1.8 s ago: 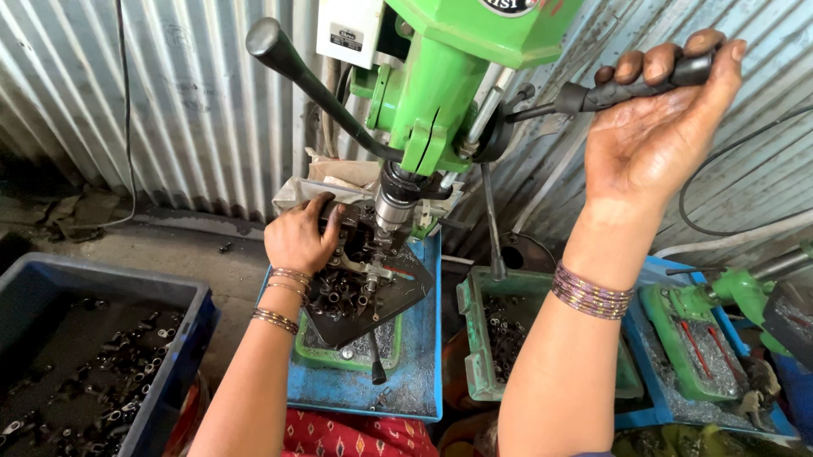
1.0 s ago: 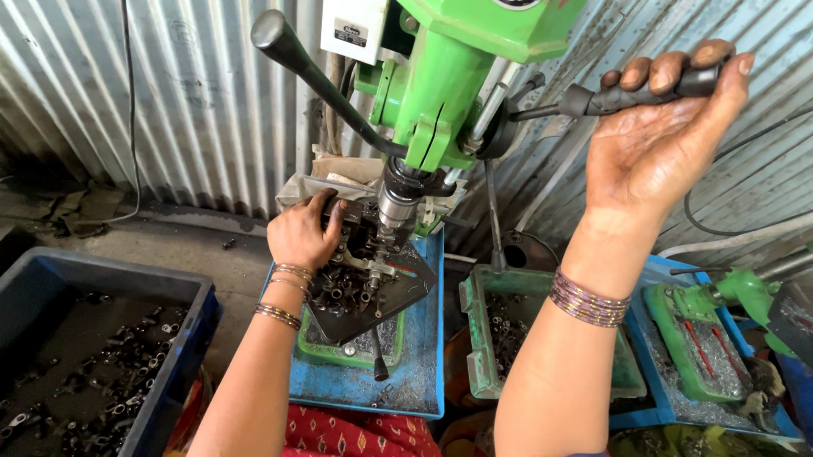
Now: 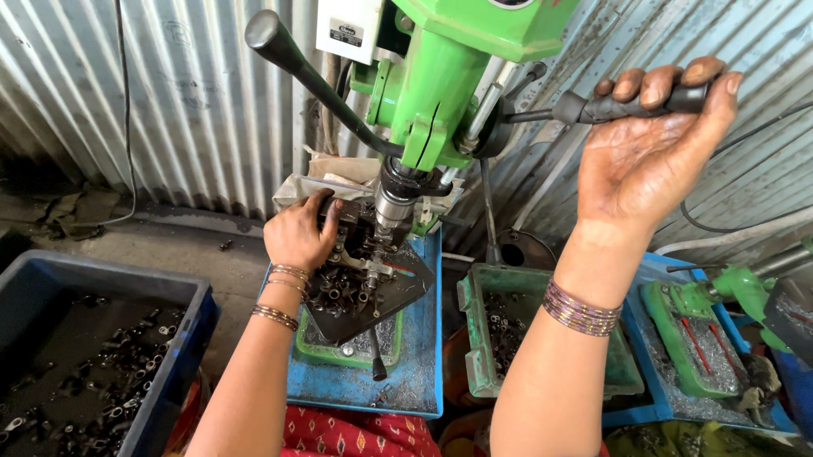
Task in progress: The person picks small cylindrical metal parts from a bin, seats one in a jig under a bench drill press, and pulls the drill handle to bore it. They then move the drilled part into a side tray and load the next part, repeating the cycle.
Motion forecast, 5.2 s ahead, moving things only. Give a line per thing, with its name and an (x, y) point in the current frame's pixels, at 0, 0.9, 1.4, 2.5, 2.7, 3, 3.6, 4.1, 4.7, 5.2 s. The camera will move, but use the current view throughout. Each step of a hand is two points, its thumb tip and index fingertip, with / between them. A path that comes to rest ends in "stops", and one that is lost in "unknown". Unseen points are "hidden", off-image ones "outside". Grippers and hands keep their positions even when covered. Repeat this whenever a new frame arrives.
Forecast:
drill press feed handle with black grip: (622, 107) (619, 98) (609, 38) (603, 41) (604, 40) (608, 39) (609, 40) (613, 40) (625, 72) (626, 83)
metal toggle clamp lever: (319, 241) (312, 246) (302, 270) (302, 270) (302, 270) (302, 270) (302, 270) (302, 236) (317, 238) (315, 237)
small cylindrical metal part: hidden hidden hidden hidden hidden (384, 267) (373, 245) hidden hidden hidden
left hand: (339, 203)/(329, 195) (329, 228)/(287, 206) (347, 240)/(364, 229) (390, 306)/(400, 292) (396, 285)/(393, 268) (411, 295)/(412, 277) (370, 250)/(366, 245) (301, 209)/(280, 191) (326, 192)/(311, 182) (326, 192)/(311, 193)
right hand: (731, 95)/(679, 103) (726, 71)/(677, 85) outside outside outside outside outside outside (741, 29)/(691, 43) (742, 51)/(690, 58)

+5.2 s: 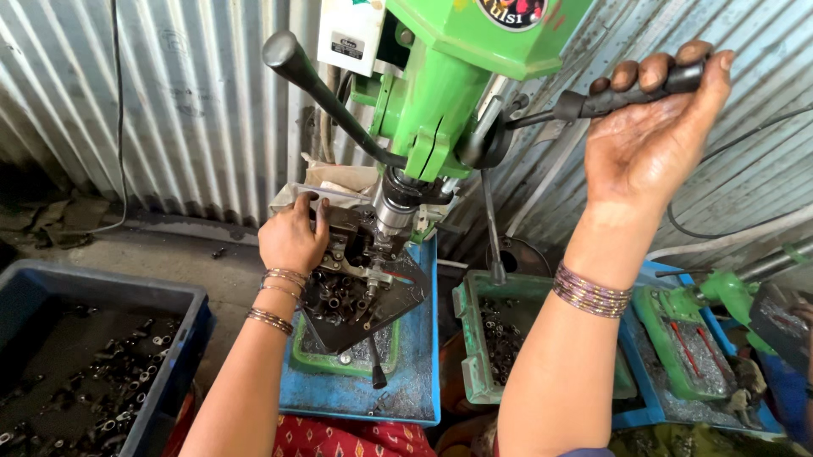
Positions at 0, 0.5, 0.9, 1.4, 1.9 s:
drill press feed handle with black grip: (619, 96) (617, 103) (615, 108) (614, 114) (614, 119)
right hand: (728, 68)/(678, 74) (723, 82)/(676, 85) (720, 90)/(674, 92) (720, 98)/(675, 100) (718, 106)/(668, 119)

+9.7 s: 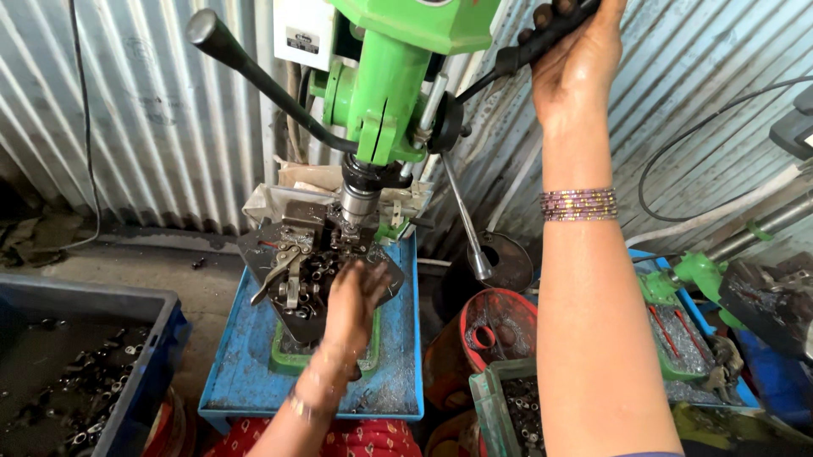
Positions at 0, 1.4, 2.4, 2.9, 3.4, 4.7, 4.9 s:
drill press feed handle with black grip: (542, 38) (558, 71) (561, 79) (560, 83) (560, 89) (559, 104) (556, 136)
metal toggle clamp lever: (274, 275) (288, 245) stops
left hand: (354, 264)/(359, 254) (305, 208)/(296, 201) stops
right hand: outside/(581, 2) (654, 37)/(609, 46) (656, 54)/(611, 62) (656, 61)/(613, 65) (655, 67)/(612, 72) (644, 90)/(604, 98) (633, 126)/(594, 137)

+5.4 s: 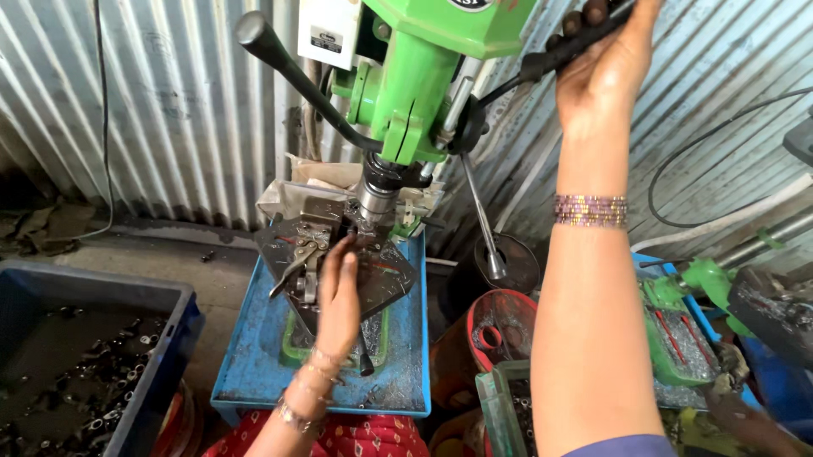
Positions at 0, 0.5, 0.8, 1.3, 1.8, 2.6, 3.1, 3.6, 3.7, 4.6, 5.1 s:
drill press feed handle with black grip: (572, 44) (564, 42) (564, 42) (560, 43) (562, 45) (573, 45) (581, 70) (583, 76) (582, 79) (582, 86) (581, 91)
metal toggle clamp lever: (292, 270) (292, 270) (292, 270) (292, 270) (292, 270) (303, 238) (300, 242) stops
small cylindrical metal part: (360, 242) (443, 301) hidden hidden hidden hidden hidden hidden hidden hidden hidden
small cylindrical metal part: hidden hidden hidden (377, 282) (357, 240) hidden hidden hidden hidden hidden hidden
left hand: (342, 255)/(344, 240) (417, 285)/(430, 270) (401, 317)/(392, 291) (380, 295)/(374, 282) (355, 245)/(348, 247) (319, 203)/(299, 180) (318, 204)/(306, 199) stops
right hand: outside/(618, 1) outside outside/(604, 1) outside/(601, 3) outside/(600, 10) outside (683, 30)/(636, 39) (681, 44)/(634, 52) (680, 46)/(635, 54) (680, 61)/(633, 67) (680, 69)/(635, 76)

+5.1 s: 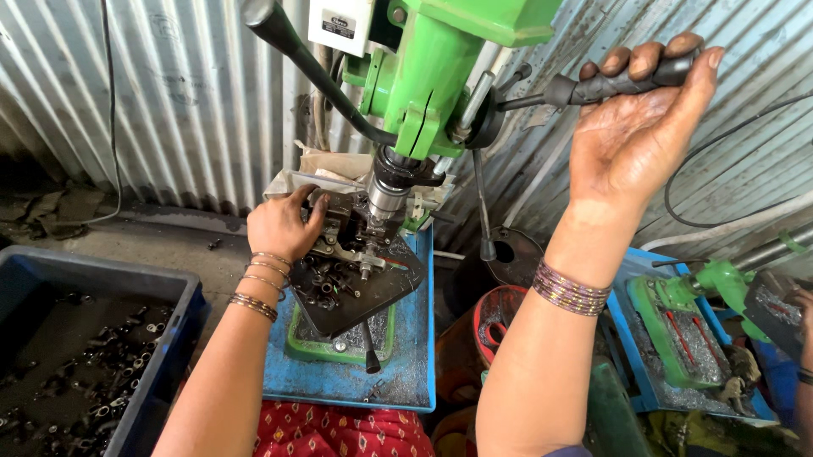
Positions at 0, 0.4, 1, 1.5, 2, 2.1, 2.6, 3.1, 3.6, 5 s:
drill press feed handle with black grip: (608, 84) (610, 89) (609, 95) (601, 133) (597, 34) (595, 31) (584, 31) (581, 33) (584, 33) (609, 51)
metal toggle clamp lever: (306, 236) (307, 235) (307, 235) (305, 235) (296, 263) (296, 263) (296, 263) (296, 263) (296, 263) (311, 228)
small cylindrical metal part: hidden hidden hidden hidden (367, 240) (366, 236) (459, 308) hidden hidden hidden
small cylindrical metal part: hidden hidden hidden hidden hidden hidden hidden (387, 265) (364, 250) hidden
left hand: (326, 197)/(314, 190) (326, 197)/(313, 191) (325, 196)/(313, 191) (322, 201)/(309, 189) (345, 235)/(373, 236) (342, 235)/(364, 233) (458, 319)/(457, 298) (405, 269)/(395, 263) (365, 254)/(369, 250) (325, 192)/(315, 184)
right hand: (721, 62)/(670, 68) (719, 68)/(668, 74) (715, 81)/(664, 87) (690, 123)/(643, 134) outside outside outside outside outside outside/(672, 8)

